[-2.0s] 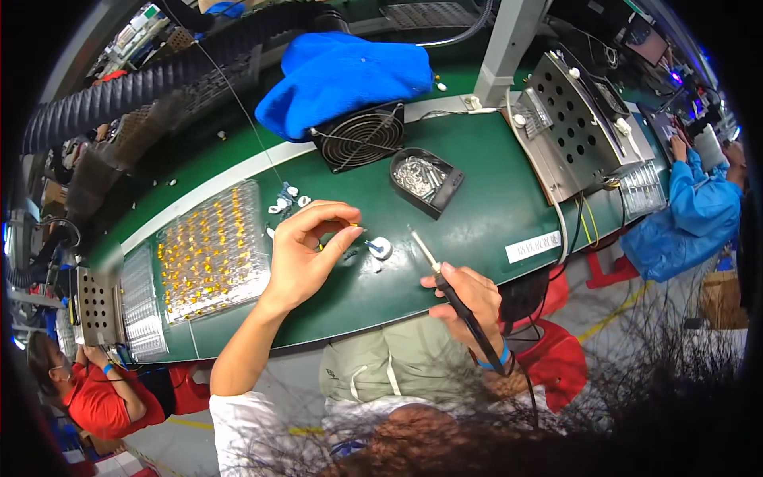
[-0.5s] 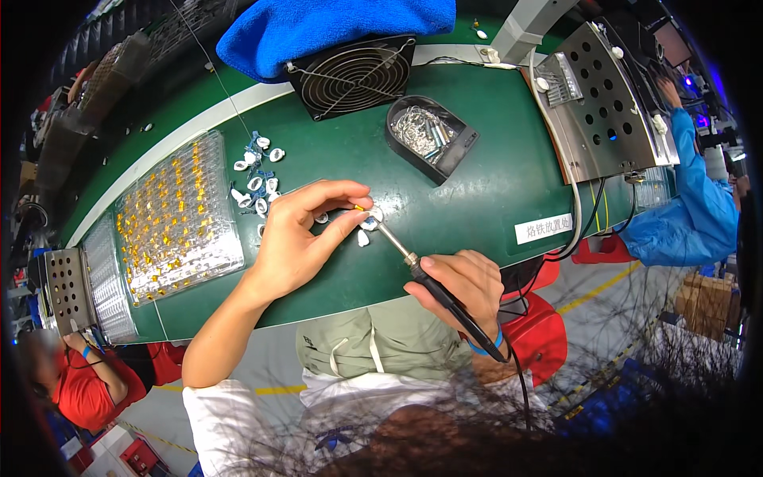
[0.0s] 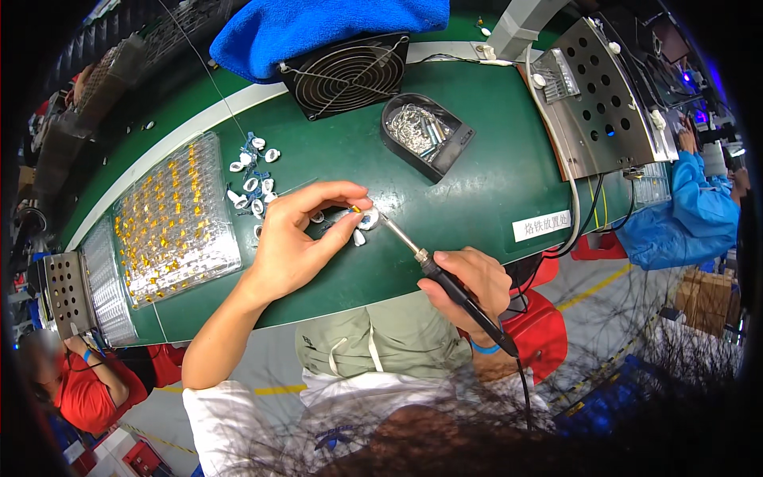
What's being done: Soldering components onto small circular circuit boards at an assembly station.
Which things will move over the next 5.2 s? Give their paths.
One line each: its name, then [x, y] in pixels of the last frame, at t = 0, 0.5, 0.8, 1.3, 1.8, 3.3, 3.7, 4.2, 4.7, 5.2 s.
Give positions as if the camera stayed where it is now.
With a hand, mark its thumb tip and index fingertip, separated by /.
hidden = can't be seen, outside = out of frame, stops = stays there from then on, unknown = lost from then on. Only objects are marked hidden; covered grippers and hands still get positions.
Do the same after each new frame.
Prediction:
soldering iron with black handle: [446, 281] [441, 284] [449, 280] [449, 278] [452, 277] [462, 273] [469, 220] [442, 223] [449, 232] [430, 247]
small circuit board in white housing: [368, 218] [368, 218] [368, 218] [368, 218] [368, 218] [367, 218] [327, 214] hidden hidden hidden
small circuit board in white housing: hidden hidden hidden hidden hidden hidden hidden hidden [176, 102] [367, 216]
left hand: [356, 218]/[361, 191] [353, 225]/[361, 192] [354, 221]/[360, 190] [356, 225]/[362, 192] [354, 220]/[368, 200] [354, 223]/[366, 201] [298, 203]/[303, 184] [167, 86]/[165, 83] [174, 109]/[174, 98] [350, 229]/[356, 219]
right hand: [411, 284]/[436, 254] [407, 284]/[430, 255] [416, 283]/[437, 252] [416, 283]/[434, 249] [420, 280]/[438, 247] [428, 277]/[449, 242] [444, 212]/[455, 174] [420, 228]/[433, 198] [422, 232]/[437, 202] [397, 241]/[402, 234]

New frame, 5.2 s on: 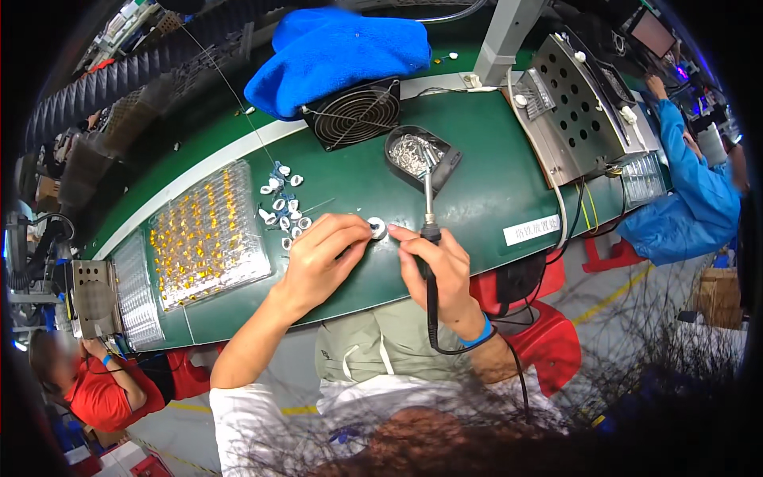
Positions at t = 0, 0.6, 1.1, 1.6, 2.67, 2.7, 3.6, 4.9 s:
soldering iron with black handle: [430, 253] [414, 250] [423, 250] [456, 268] [437, 289] stops
left hand: [363, 241]/[367, 232] [321, 273]/[329, 258] [204, 280]/[202, 269] [336, 225]/[343, 216] [367, 229]/[376, 219] [367, 229]/[376, 219] [371, 232]/[377, 221] [367, 235]/[375, 215]
right hand: [402, 250]/[405, 242] [396, 255]/[393, 247] [398, 254]/[401, 245] [426, 275]/[438, 243] [409, 288]/[428, 266] [408, 288]/[428, 266] [411, 292]/[431, 268] [409, 288]/[425, 266]

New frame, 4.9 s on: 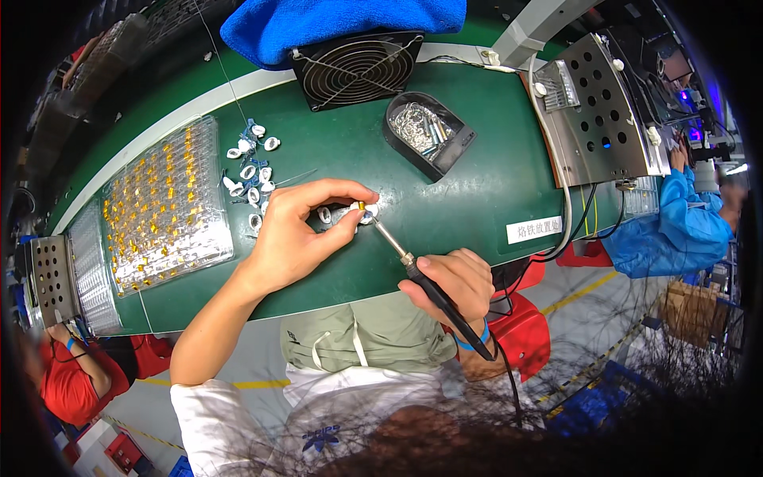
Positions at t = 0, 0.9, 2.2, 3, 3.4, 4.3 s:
soldering iron with black handle: [430, 286] [466, 216] [428, 245] [422, 236] [426, 238] [432, 287]
small circuit board in white housing: [367, 216] [230, 153] hidden hidden hidden hidden
tiny yellow component: hidden hidden hidden [148, 260] [198, 245] [370, 206]
left hand: [354, 216]/[366, 193] [218, 137]/[222, 122] [343, 223]/[349, 216] [150, 269]/[144, 257] [190, 238]/[187, 225] [358, 207]/[366, 199]
right hand: [398, 280]/[421, 259] [434, 221]/[454, 183] [394, 240]/[400, 234] [387, 239]/[394, 233] [393, 241]/[401, 222] [403, 277]/[425, 259]

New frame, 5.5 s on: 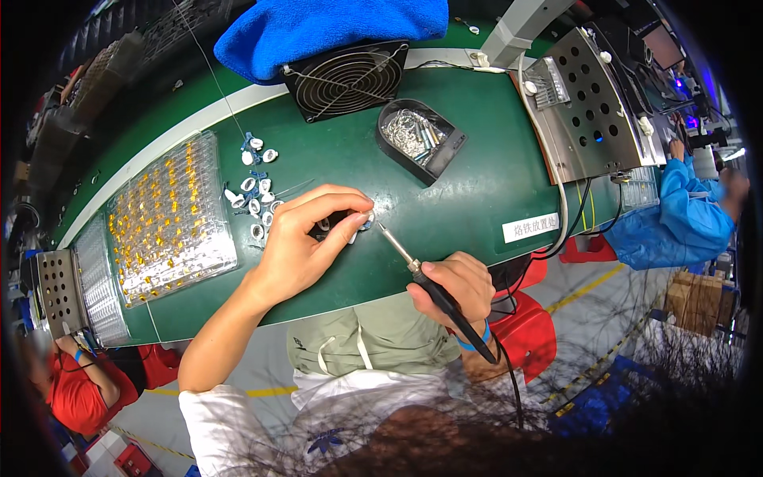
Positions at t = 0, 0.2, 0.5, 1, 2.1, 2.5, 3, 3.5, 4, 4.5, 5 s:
soldering iron with black handle: [436, 292] [433, 292] [431, 292] [428, 291] [465, 255] [434, 293] stops
left hand: [355, 219]/[365, 206] [353, 225]/[362, 195] [355, 227]/[362, 192] stops
right hand: [404, 282]/[425, 264] [402, 282]/[425, 264] [399, 284]/[421, 264] [398, 284]/[418, 264] [425, 254]/[457, 224] [402, 287]/[416, 264] stops

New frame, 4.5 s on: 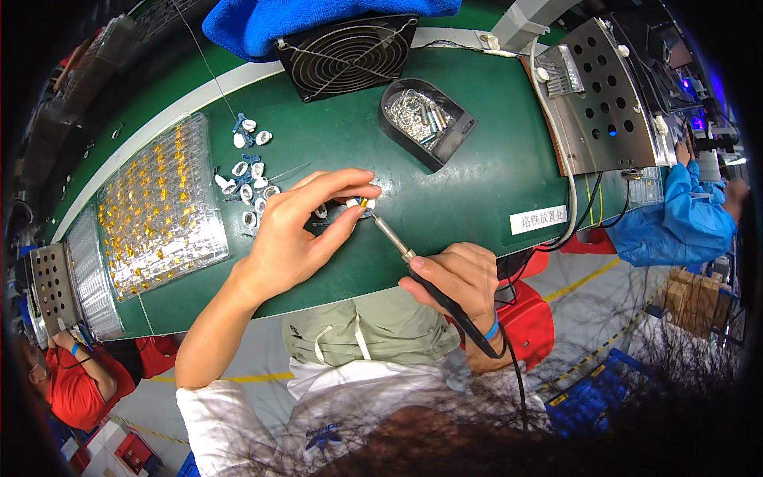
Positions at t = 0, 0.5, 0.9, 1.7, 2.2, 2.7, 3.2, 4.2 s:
soldering iron with black handle: [432, 286] [436, 286] [432, 285] [433, 285] [432, 285] [446, 282] [456, 218] [433, 241]
small circuit board in white housing: [366, 209] [366, 209] [366, 209] [366, 209] [366, 209] [365, 208] [233, 148] hidden
left hand: [352, 211]/[367, 172] [352, 210]/[367, 173] [352, 210]/[365, 173] [356, 211]/[364, 174] [355, 208]/[369, 174] [356, 211]/[369, 179] [215, 140]/[218, 120] [339, 216]/[343, 207]
right hand: [402, 278]/[412, 258] [403, 280]/[418, 257] [400, 278]/[412, 256] [401, 279]/[413, 254] [401, 280]/[413, 256] [410, 272]/[431, 248] [425, 216]/[444, 182] [399, 236]/[400, 225]

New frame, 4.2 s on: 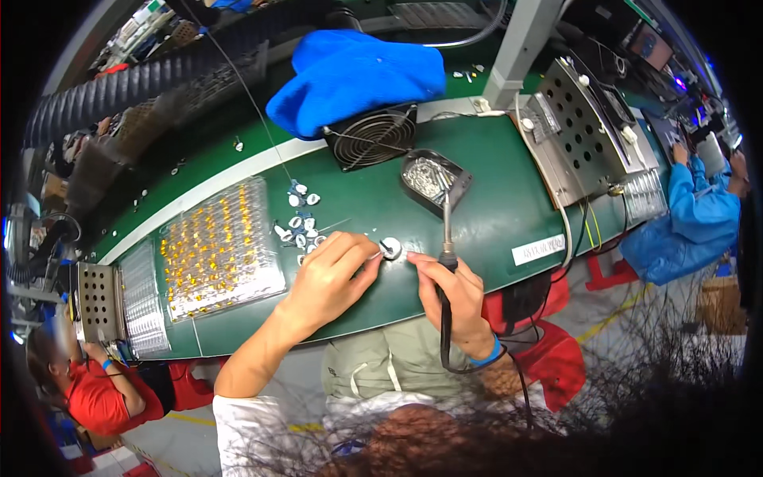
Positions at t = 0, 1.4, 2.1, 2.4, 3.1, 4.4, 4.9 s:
soldering iron with black handle: [447, 274] [447, 277] [448, 307] stops
tiny yellow component: hidden [292, 274] [390, 245] stops
left hand: [373, 259]/[376, 250] [274, 277]/[283, 270] [380, 246]/[385, 242] [380, 247]/[386, 242] [384, 247]/[387, 241] [383, 253]/[388, 237] [384, 254]/[390, 237]
right hand: [421, 274]/[420, 261] [419, 281]/[421, 258] [421, 305]/[440, 283] [421, 305]/[438, 283] [426, 305]/[446, 282] stops

